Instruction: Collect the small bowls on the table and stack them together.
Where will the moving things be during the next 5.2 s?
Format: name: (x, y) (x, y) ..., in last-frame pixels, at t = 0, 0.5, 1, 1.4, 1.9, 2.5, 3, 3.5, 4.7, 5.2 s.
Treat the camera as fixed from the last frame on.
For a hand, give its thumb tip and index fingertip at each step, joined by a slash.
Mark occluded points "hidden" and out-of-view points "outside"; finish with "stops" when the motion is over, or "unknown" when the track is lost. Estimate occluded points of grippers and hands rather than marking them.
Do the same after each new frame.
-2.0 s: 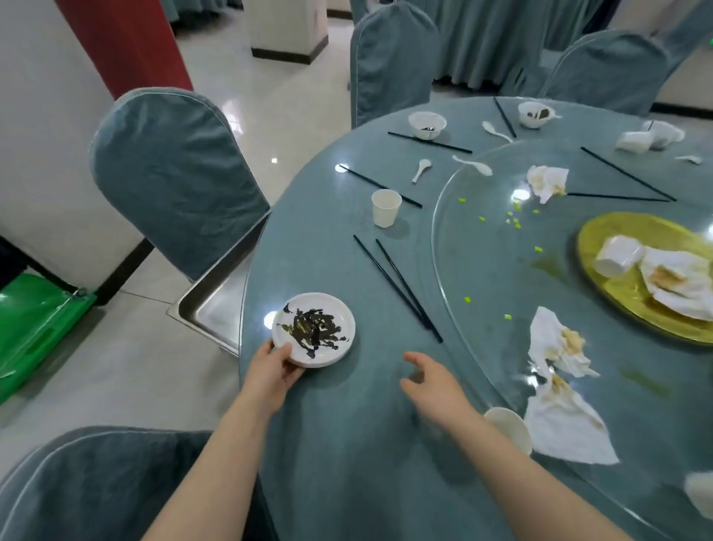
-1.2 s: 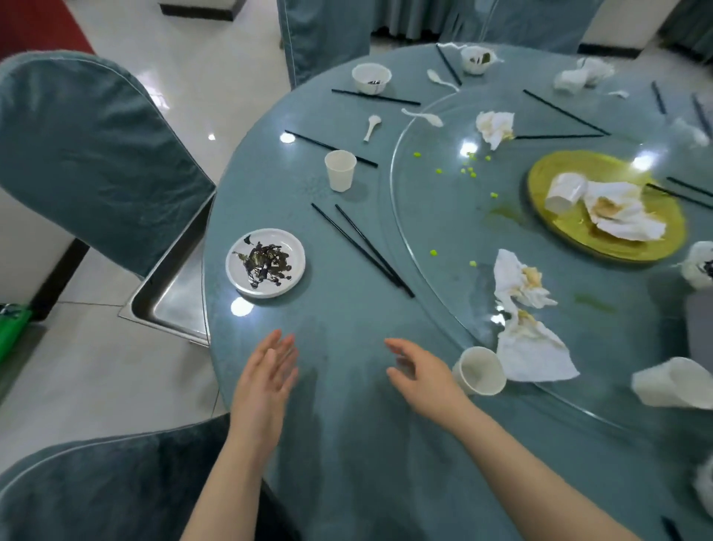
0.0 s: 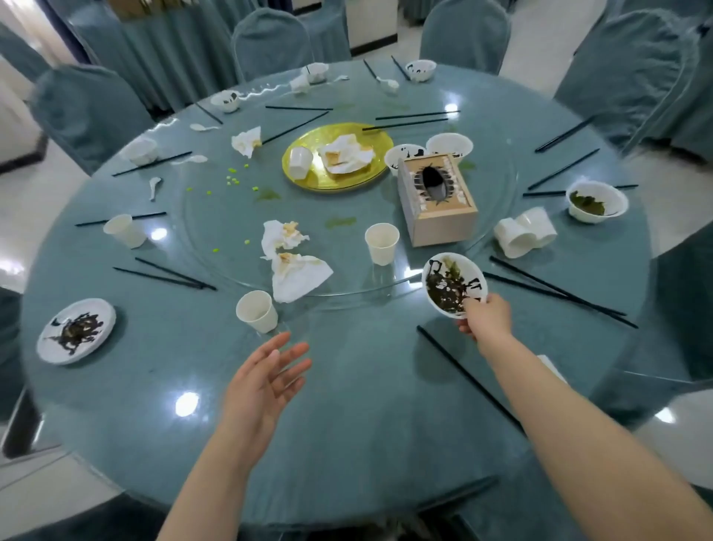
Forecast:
white bowl with dark and green sauce: (455, 284) (468, 351) (664, 450) outside outside outside outside (699, 304) outside outside
white bowl with green sauce: (596, 202) (596, 202) (596, 202) (596, 202) (596, 202) (596, 202) (596, 202) (596, 202) outside outside
left hand: (279, 352)/(292, 334) (427, 359)/(434, 327) (643, 456)/(661, 439) outside outside outside outside outside outside outside
right hand: (470, 307)/(462, 303) (504, 382)/(494, 367) outside outside unknown

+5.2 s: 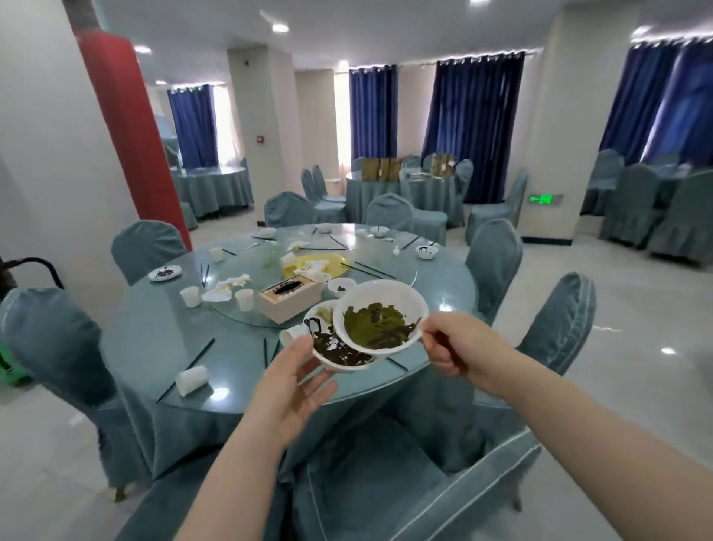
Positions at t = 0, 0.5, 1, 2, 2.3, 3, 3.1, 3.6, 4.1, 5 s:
white bowl with green sauce: (380, 317) (598, 284) (598, 254) (582, 209) (554, 206) (502, 198) (495, 198) (463, 205) (456, 213) (481, 186)
white bowl with dark sauce: (427, 252) (427, 252) (427, 252) (427, 252) (427, 252) (427, 252) (427, 252) (427, 252) (427, 251) (433, 211)
left hand: (313, 339)/(320, 342) (595, 281)/(602, 284) (608, 240)/(606, 243) (593, 202)/(591, 204) (564, 201)/(561, 203) (506, 198)/(506, 198) (498, 199)/(497, 199) (466, 208)/(464, 210) (458, 219)/(457, 220) (481, 195)/(479, 198)
right hand: (422, 329)/(430, 349) (680, 284)/(683, 298) (652, 253)/(642, 243) (650, 199)/(645, 201) (616, 194)/(612, 195) (532, 192)/(530, 193) (519, 195)/(517, 197) (473, 209)/(472, 210) (439, 238)/(444, 240) (448, 204)/(452, 205)

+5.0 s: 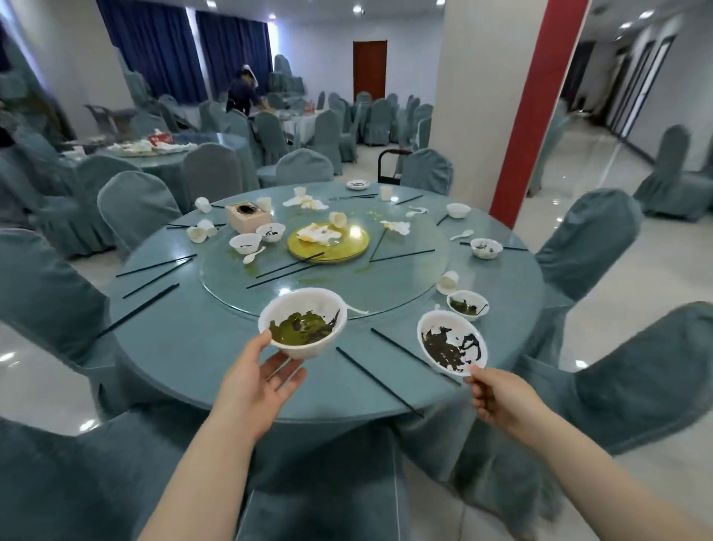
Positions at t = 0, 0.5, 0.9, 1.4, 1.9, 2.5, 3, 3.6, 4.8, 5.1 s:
white bowl with green sauce: (303, 321) (394, 297) (415, 284) (426, 292) (505, 306) (696, 265) hidden hidden hidden hidden
white bowl with dark sauce: (451, 342) (504, 325) (479, 301) (461, 303) (509, 282) (636, 250) (623, 237) (572, 215) (485, 245) (480, 252)
white bowl with olive and dark residue: (468, 305) (468, 305) (469, 310) (470, 316) (511, 295) (664, 265) hidden hidden hidden hidden
left hand: (276, 335)/(279, 336) (379, 306)/(377, 308) (406, 291)/(401, 296) (415, 298)/(415, 301) (504, 317)/(489, 313) (682, 255)/(678, 240) (665, 226)/(654, 226) (604, 206)/(594, 201) (509, 237)/(499, 239) (503, 245)/(494, 246)
right hand: (469, 368)/(465, 381) (525, 344)/(526, 350) (501, 308)/(501, 313) (484, 312)/(483, 313) (555, 295)/(556, 295) (695, 241)/(698, 240) (676, 226)/(663, 222) (611, 205)/(601, 202) (493, 219)/(491, 219) (480, 239)/(471, 240)

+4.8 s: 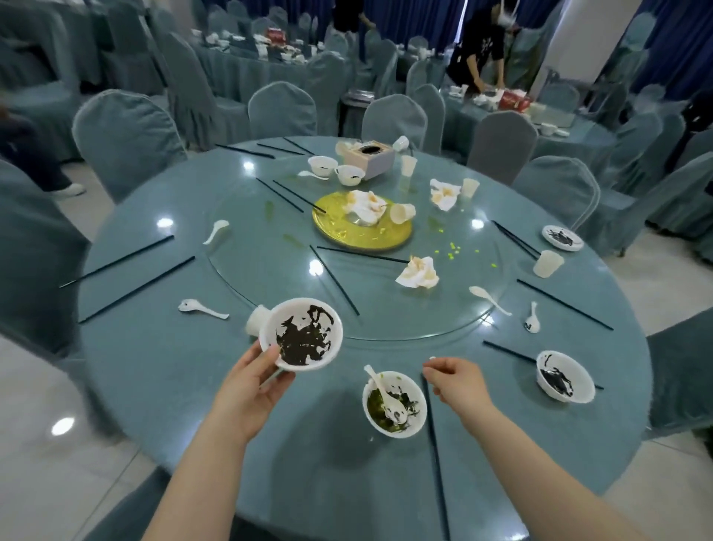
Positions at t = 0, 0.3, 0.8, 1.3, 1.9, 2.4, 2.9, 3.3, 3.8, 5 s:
white bowl with dark sauce: (302, 334) (298, 333) (323, 339) (349, 347) (365, 336) (429, 322) (432, 317) (429, 364) outside hidden
white bowl with green sauce and green bits: (394, 404) (394, 404) (394, 404) (394, 404) (504, 380) (568, 364) (551, 347) (535, 395) (608, 526) hidden
white bowl with dark streaks: (565, 377) (565, 377) (565, 377) (565, 377) (565, 377) (565, 377) (538, 374) (497, 403) outside hidden
stained white ceramic spoon: (388, 399) (388, 399) (403, 364) (431, 365) stops
left hand: (280, 346)/(282, 332) (276, 346)/(278, 334) (303, 350)/(305, 338) (330, 354)/(332, 345) (346, 341)/(349, 335) (415, 323)/(414, 320) (415, 319)/(417, 312) (404, 355)/(408, 346) (534, 475)/(552, 479) unknown
right hand: (427, 370)/(424, 365) (377, 359)/(383, 352) (433, 346)/(432, 349) (439, 389)/(441, 393) (513, 401)/(514, 403) (572, 385)/(569, 396) (557, 375)/(558, 374) (550, 423)/(548, 424) outside/(644, 538) unknown

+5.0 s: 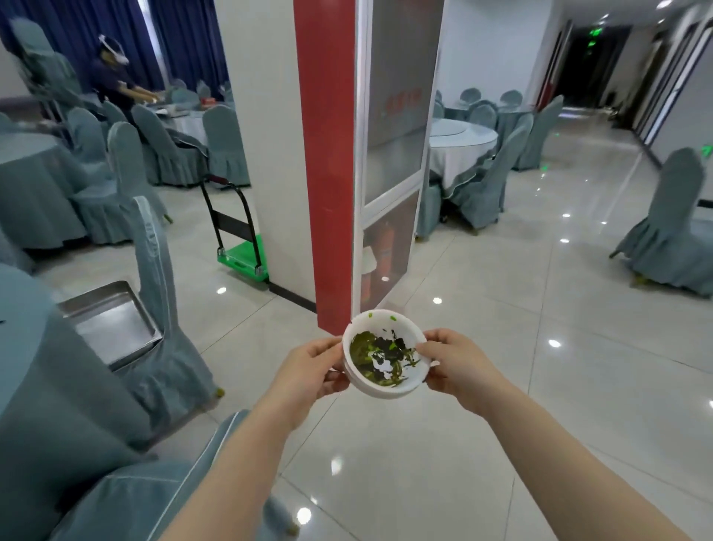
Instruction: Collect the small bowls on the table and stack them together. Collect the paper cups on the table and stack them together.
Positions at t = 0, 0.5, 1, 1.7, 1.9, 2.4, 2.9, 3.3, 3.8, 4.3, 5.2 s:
white bowl with green sauce and green bits: (385, 351) (362, 235) (252, 209) (100, 227) (55, 240) outside outside outside outside outside hidden
left hand: (347, 347)/(355, 344) (333, 233)/(342, 240) (230, 216)/(235, 216) (46, 255)/(48, 250) outside outside outside outside outside outside outside
right hand: (417, 351)/(413, 348) (379, 238)/(378, 246) (261, 208)/(261, 214) (118, 228)/(115, 230) (80, 244)/(76, 244) (12, 268)/(18, 272) outside outside outside outside outside

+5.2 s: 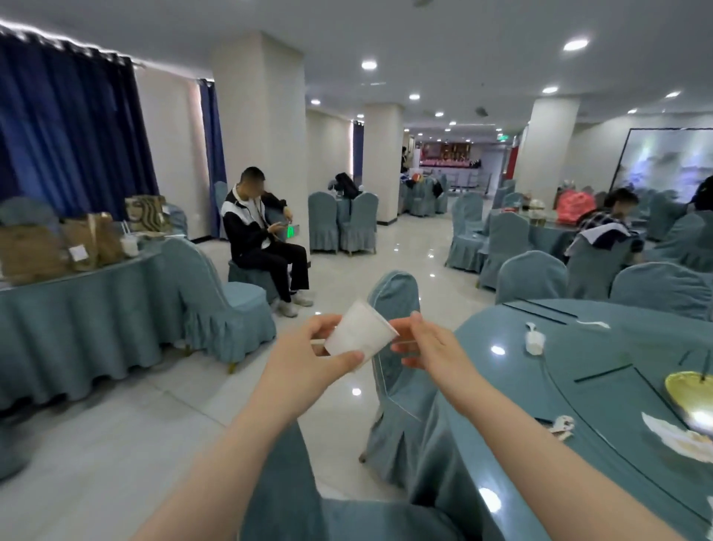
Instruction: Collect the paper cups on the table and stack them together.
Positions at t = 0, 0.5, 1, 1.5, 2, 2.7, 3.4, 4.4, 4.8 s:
white paper cup: (360, 332) (226, 292) (127, 241) (189, 207) (309, 225) (388, 247) (462, 284) (391, 234) (382, 226)
white paper cup: (535, 342) (535, 342) (535, 342) (535, 342) (535, 342) (535, 342) (531, 344) (410, 239) (399, 219)
left hand: (361, 354)/(348, 317) (226, 308)/(217, 284) (119, 250)/(115, 231) (182, 212)/(186, 205) (293, 221)/(305, 219) (374, 242)/(381, 239) (458, 278)/(460, 274) (381, 231)/(385, 226) (375, 224)/(378, 217)
right hand: (410, 311)/(385, 326) (297, 299)/(287, 299) (205, 251)/(196, 249) (258, 221)/(253, 218) (342, 244)/(338, 240) (407, 286)/(408, 283) (515, 339)/(537, 335) (398, 241)/(411, 229) (390, 221)/(399, 211)

